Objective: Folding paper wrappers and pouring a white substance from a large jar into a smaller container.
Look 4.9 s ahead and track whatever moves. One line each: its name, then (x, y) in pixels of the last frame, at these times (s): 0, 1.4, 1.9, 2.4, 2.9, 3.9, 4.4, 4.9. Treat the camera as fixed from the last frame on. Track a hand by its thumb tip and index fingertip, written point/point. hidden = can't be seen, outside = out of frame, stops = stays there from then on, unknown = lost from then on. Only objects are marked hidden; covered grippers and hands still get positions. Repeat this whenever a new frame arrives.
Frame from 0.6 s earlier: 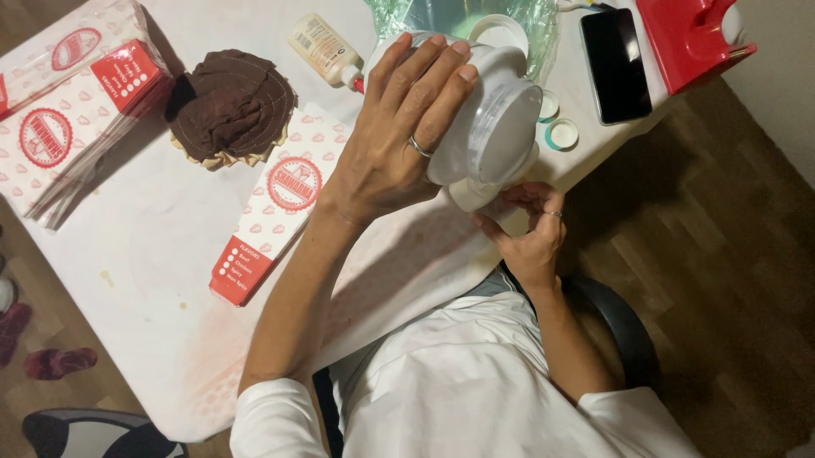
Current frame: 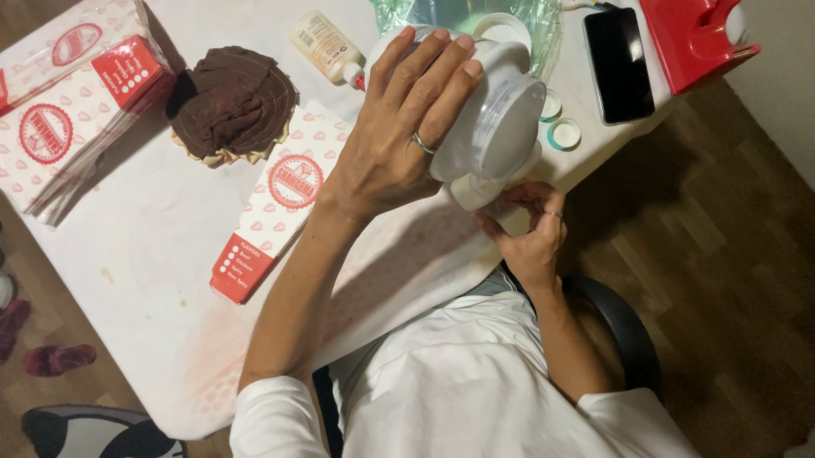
left hand: (481, 139)/(472, 71) (490, 141)/(477, 66) (490, 145)/(477, 67) (489, 145)/(475, 66) (491, 151)/(476, 65) (492, 142)/(479, 65) (492, 149)/(466, 64) (477, 125)/(453, 66)

